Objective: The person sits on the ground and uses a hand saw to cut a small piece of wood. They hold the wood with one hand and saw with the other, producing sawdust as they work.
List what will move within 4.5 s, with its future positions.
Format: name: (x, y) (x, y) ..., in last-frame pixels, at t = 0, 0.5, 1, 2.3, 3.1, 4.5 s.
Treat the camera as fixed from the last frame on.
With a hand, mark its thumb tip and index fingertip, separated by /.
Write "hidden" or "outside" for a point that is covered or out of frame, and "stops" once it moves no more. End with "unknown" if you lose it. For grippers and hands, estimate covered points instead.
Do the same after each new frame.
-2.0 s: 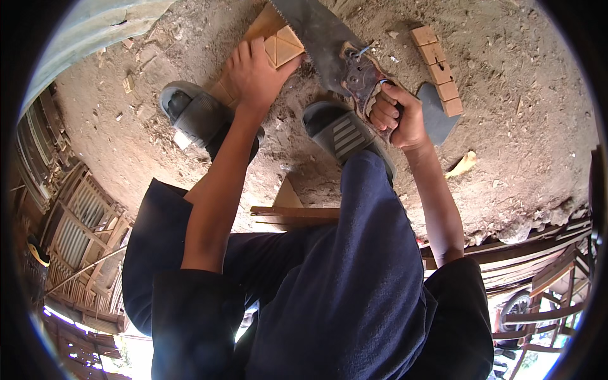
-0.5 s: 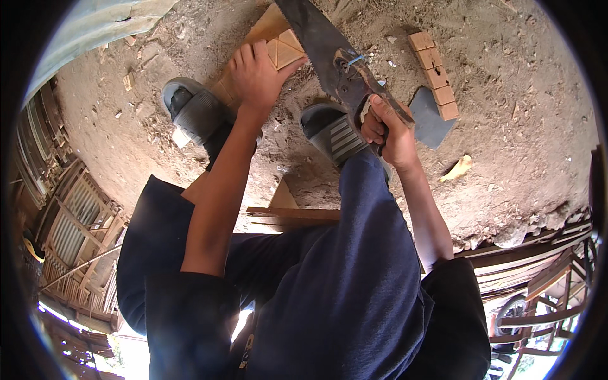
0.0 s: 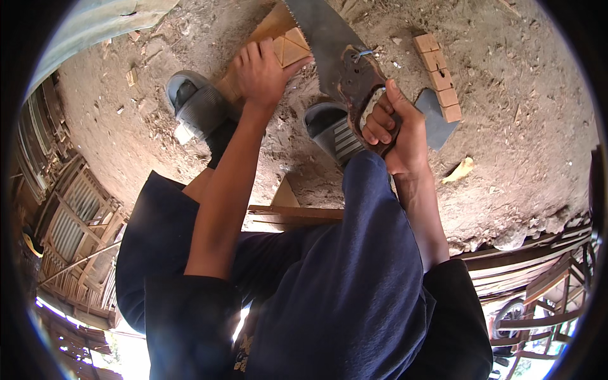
hand saw with wooden handle: (338, 55) (384, 42) (407, 53) (308, 68) (337, 82) (340, 90)
left hand: (311, 61)/(269, 45) (311, 60)/(271, 45) (311, 58)/(277, 38) (293, 72)/(257, 54) (294, 69)/(255, 59) (287, 72)/(255, 45)
right hand: (396, 78)/(392, 107) (442, 77)/(438, 110) (432, 108)/(429, 125) (362, 134)/(366, 128) (391, 148)/(398, 151) (388, 158)/(394, 159)

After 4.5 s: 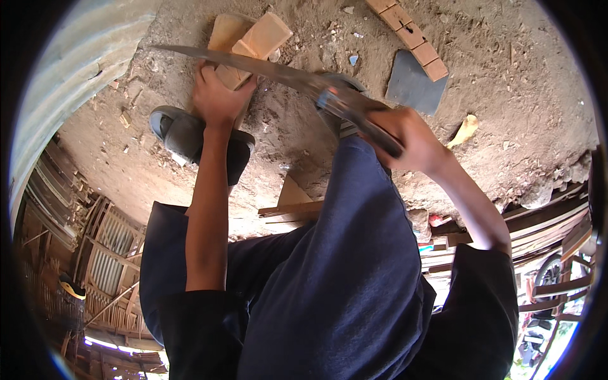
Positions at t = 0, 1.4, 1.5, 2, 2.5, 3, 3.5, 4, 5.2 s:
hand saw with wooden handle: (299, 82) (291, 90) (296, 75) (456, 102) (416, 87) (429, 82) (437, 81) (433, 79) (402, 68)
left hand: (254, 76)/(214, 63) (261, 76)/(222, 71) (266, 69)/(225, 62) (334, 93)/(322, 81) (341, 113)/(343, 103) (365, 109)/(378, 93) (349, 102)/(367, 84) (353, 121)/(376, 111) (336, 89)/(333, 75)
right hand: (370, 138)/(377, 137) (366, 165)/(379, 160) (390, 157)/(400, 155) (456, 196)/(458, 186) (409, 180)/(414, 172) (350, 128)/(356, 122) (324, 113)/(333, 106) (323, 110)/(331, 103) (430, 226)/(432, 213)

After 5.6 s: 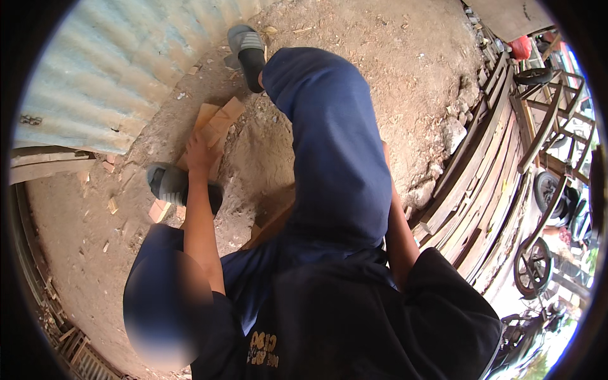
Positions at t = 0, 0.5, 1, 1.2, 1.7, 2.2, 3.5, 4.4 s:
hand saw with wooden handle: (321, 80) (379, 82) (399, 86) (377, 71) (245, 170) (247, 173) (238, 176) (239, 169)
long notched wooden strip: (195, 154) (196, 150) (197, 157) (196, 159) (190, 181) (190, 178) (184, 183) (191, 176)
left hand: (219, 149)/(198, 132) (209, 151)/(201, 134) (214, 158)/(210, 138) (212, 162)/(210, 138) (197, 187)/(199, 161) (196, 184)/(200, 158) (212, 179)/(194, 163) (219, 167)/(203, 150)
right hand: (361, 140)/(359, 140) (385, 117)/(383, 126) (407, 138)/(404, 152) (399, 136)/(397, 150) (282, 205)/(291, 211) (277, 208)/(286, 213) (268, 206)/(277, 209) (269, 200)/(277, 201)

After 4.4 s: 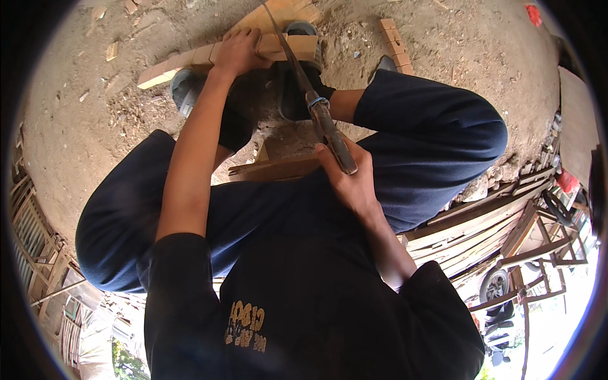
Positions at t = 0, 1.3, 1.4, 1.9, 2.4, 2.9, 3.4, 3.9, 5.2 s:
hand saw with wooden handle: (307, 87) (326, 119) (330, 120) (323, 126) (314, 122) (315, 106) (311, 87) (313, 105) (338, 130)
left hand: (265, 61)/(259, 33) (261, 62)/(253, 37) (260, 60)/(254, 35) (261, 70)/(256, 45) (260, 66)/(259, 38) (265, 64)/(259, 39) (266, 62)/(261, 40) (264, 64)/(259, 37) (255, 59)/(250, 36)
right hand: (321, 148)/(326, 153) (343, 193)/(347, 202) (345, 195)/(349, 203) (339, 193)/(344, 202) (325, 185)/(335, 197) (328, 176)/(335, 183) (321, 152)/(327, 159) (328, 176)/(333, 185) (351, 205)/(356, 203)

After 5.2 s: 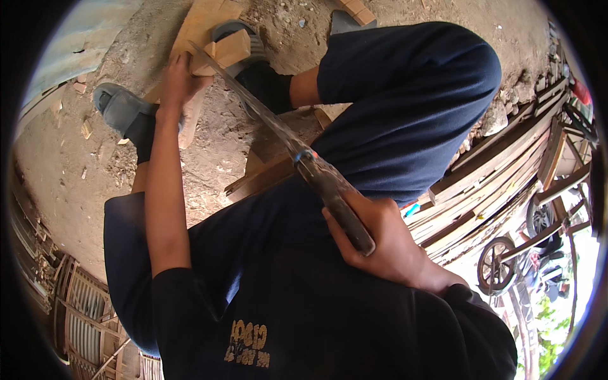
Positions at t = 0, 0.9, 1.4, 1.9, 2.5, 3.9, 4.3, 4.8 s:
hand saw with wooden handle: (283, 133) (267, 105) (280, 123) (298, 142) (246, 92) (243, 106) (234, 97) (238, 92)
left hand: (207, 75)/(192, 57) (219, 71)/(200, 50) (224, 72)/(206, 51) (217, 68)/(200, 47) (215, 73)/(200, 54) (217, 78)/(200, 60) (217, 80)/(204, 59) (218, 78)/(204, 55)
right hand: (321, 211)/(329, 206) (300, 164)/(309, 170) (319, 199)/(332, 206) (336, 221)/(346, 226) (281, 151)/(286, 144) (281, 163)/(286, 157) (260, 157)/(265, 149) (263, 140)/(273, 145)

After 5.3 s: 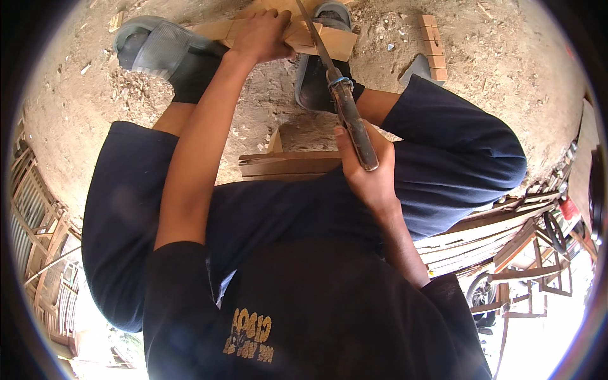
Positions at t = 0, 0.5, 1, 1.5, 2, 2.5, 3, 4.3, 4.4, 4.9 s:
hand saw with wooden handle: (333, 72) (335, 94) (342, 99) (348, 127) (344, 114) (329, 121) (365, 136) (263, 71) (265, 71) (231, 45)
long notched wooden strip: (245, 32) (248, 28) (242, 27) (241, 29) (241, 26) (241, 26) (231, 28) (183, 75) stops
left hand: (289, 50)/(286, 20) (287, 46)/(287, 19) (285, 47)/(285, 21) (284, 46)/(286, 17) (287, 45)/(287, 16) (286, 43)/(287, 14) (275, 43)/(273, 11) (194, 39)/(196, 41) (196, 40)/(199, 44) (200, 40)/(206, 48)
right hand: (339, 132)/(344, 138) (334, 163)/(340, 173) (349, 172)/(351, 175) (348, 194)/(352, 199) (345, 186)/(346, 187) (319, 197)/(330, 201) (364, 194)/(367, 181) (297, 132)/(310, 135) (299, 130)/(310, 130) (265, 85)/(280, 89)

